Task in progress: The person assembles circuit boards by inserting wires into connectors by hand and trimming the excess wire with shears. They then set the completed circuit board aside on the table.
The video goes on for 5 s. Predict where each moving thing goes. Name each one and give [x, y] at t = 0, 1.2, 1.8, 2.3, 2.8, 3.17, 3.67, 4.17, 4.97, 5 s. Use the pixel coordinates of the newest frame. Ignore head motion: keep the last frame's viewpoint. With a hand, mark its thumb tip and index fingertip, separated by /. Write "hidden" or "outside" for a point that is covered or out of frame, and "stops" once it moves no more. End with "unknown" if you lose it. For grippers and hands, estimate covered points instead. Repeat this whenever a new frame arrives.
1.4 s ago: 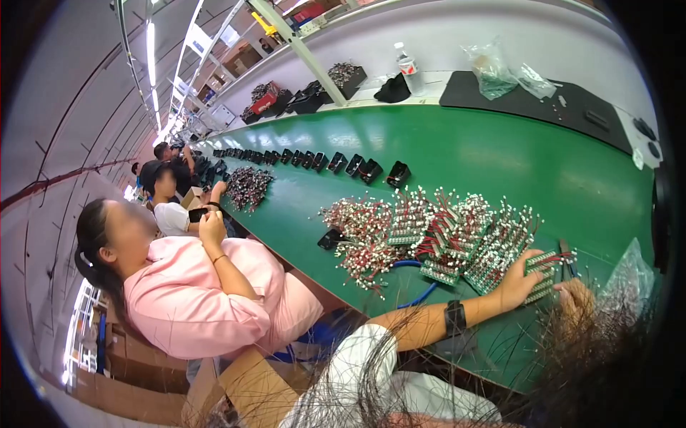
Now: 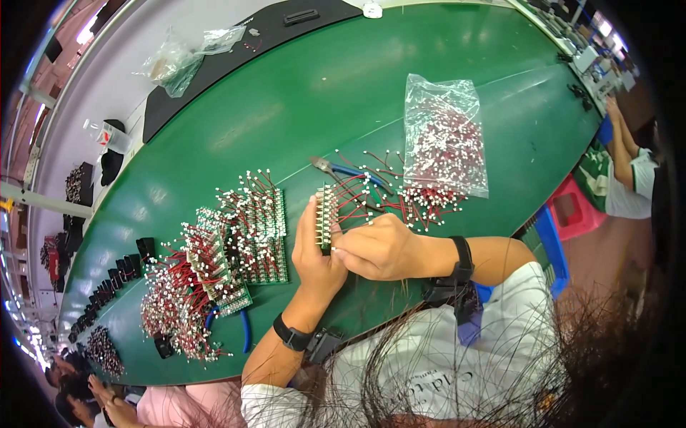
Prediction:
green circuit board with red wires: [324, 219] [334, 216] [339, 215] [339, 214] [336, 215] [312, 211] [315, 220] [317, 219] [326, 222] [326, 222]
left hand: [335, 225]/[313, 197] [345, 230]/[320, 200] [343, 230]/[324, 201] [339, 233]/[326, 202] [336, 232]/[323, 201] [313, 217]/[295, 202] [323, 221]/[303, 208] [324, 221]/[305, 208] [335, 226]/[317, 197] [336, 226]/[319, 197]
right hand: [343, 255]/[340, 247] [349, 242]/[353, 239] [349, 242]/[354, 241] [350, 241]/[349, 237] [346, 239]/[345, 235] [350, 239]/[347, 226] [354, 214]/[345, 212] [352, 212]/[350, 208] [353, 210]/[354, 200] [353, 210]/[355, 199]

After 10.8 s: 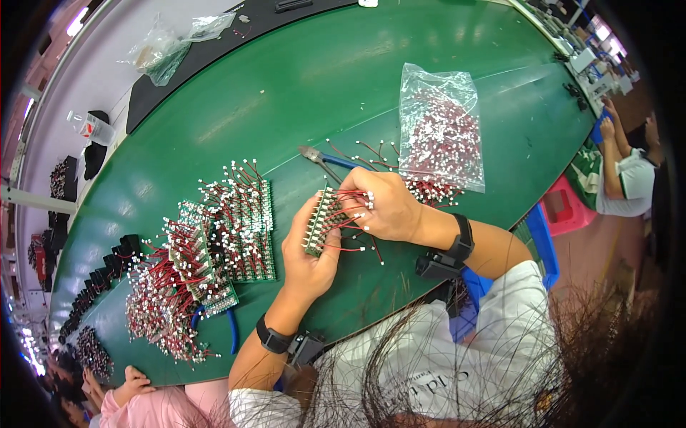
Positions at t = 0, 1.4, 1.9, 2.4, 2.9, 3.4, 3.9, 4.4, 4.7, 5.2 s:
green circuit board with red wires: [320, 221] [314, 219] [322, 222] [322, 223] [305, 217] [297, 212] [313, 219] [317, 221] stops
left hand: [336, 228]/[319, 194] [330, 223]/[304, 193] [339, 228]/[316, 194] [336, 232]/[320, 196] [317, 218]/[289, 191] [307, 213]/[282, 188] [328, 223]/[303, 192] [330, 228]/[310, 195] stops
right hand: [347, 206]/[349, 191] [341, 208]/[349, 198] [341, 212]/[350, 197] [341, 212]/[349, 201] [344, 201]/[346, 190] [343, 214]/[323, 198] [342, 211]/[339, 200] [345, 215]/[343, 206] stops

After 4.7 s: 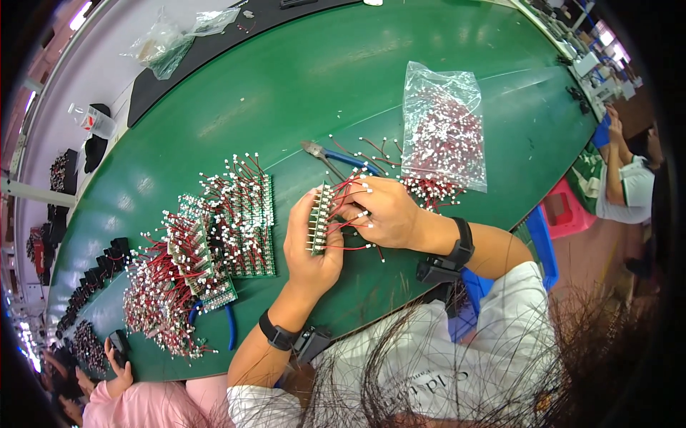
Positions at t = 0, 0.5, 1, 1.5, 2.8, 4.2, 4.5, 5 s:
green circuit board with red wires: [319, 218] [319, 218] [320, 217] [321, 217] [297, 209] [304, 200] [303, 200] [299, 206]
small bunch of red wires with white plugs: hidden hidden hidden hidden hidden [406, 185] [396, 191] [357, 171]
left hand: [332, 225]/[313, 191] [333, 224]/[314, 190] [335, 224]/[316, 190] [334, 225]/[321, 191] [309, 209]/[285, 182] stops
right hand: [346, 210]/[344, 204] [346, 213]/[341, 204] [344, 214]/[346, 204] [344, 207]/[350, 201] [410, 190]/[393, 174] [421, 197]/[415, 194] [400, 193]/[400, 192] [364, 181]/[345, 173]

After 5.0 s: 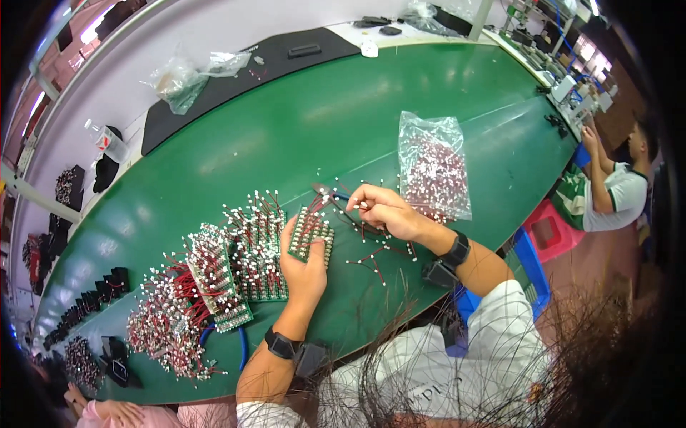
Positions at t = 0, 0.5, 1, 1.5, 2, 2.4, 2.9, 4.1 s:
green circuit board with red wires: [311, 238] [309, 239] [309, 241] [322, 241] [332, 245] stops
small bunch of red wires with white plugs: [361, 207] [355, 222] [356, 236] [350, 239] [351, 241] stops
left hand: [320, 238]/[302, 215] [317, 240]/[298, 218] [318, 240]/[297, 218] [336, 245]/[316, 220] [344, 251]/[328, 223] stops
right hand: [367, 216]/[351, 208] [358, 220]/[354, 224] [357, 239]/[354, 234] [350, 249]/[348, 241] [351, 250]/[351, 237] stops

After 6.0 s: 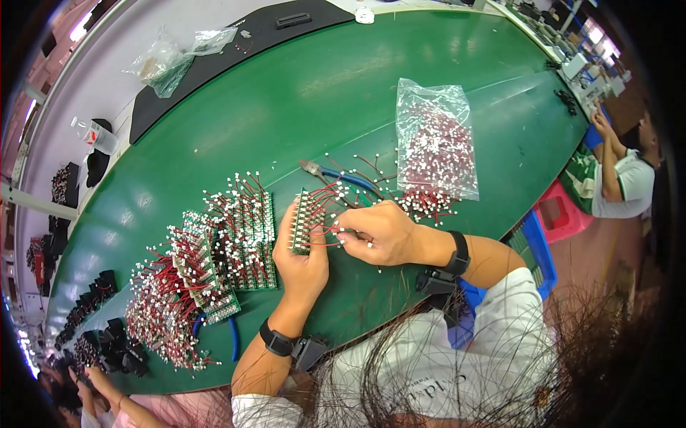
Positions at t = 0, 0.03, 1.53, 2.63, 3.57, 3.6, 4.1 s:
green circuit board with red wires: [304, 223] [305, 223] [325, 232] [326, 230] [328, 232] [329, 232] [302, 221]
small bunch of red wires with white plugs: [338, 231] [338, 231] [348, 231] [348, 229] [348, 230] [348, 230] [340, 216]
left hand: [319, 224]/[298, 200] [320, 224]/[299, 200] [338, 238]/[318, 206] [344, 239]/[319, 204] [340, 245]/[321, 207] [340, 244]/[322, 207] [315, 223]/[291, 198]
right hand: [344, 238]/[342, 229] [343, 239]/[342, 230] [342, 236]/[339, 226] [341, 242]/[347, 231] [342, 237]/[347, 227] [342, 237]/[347, 227] [342, 223]/[344, 215]

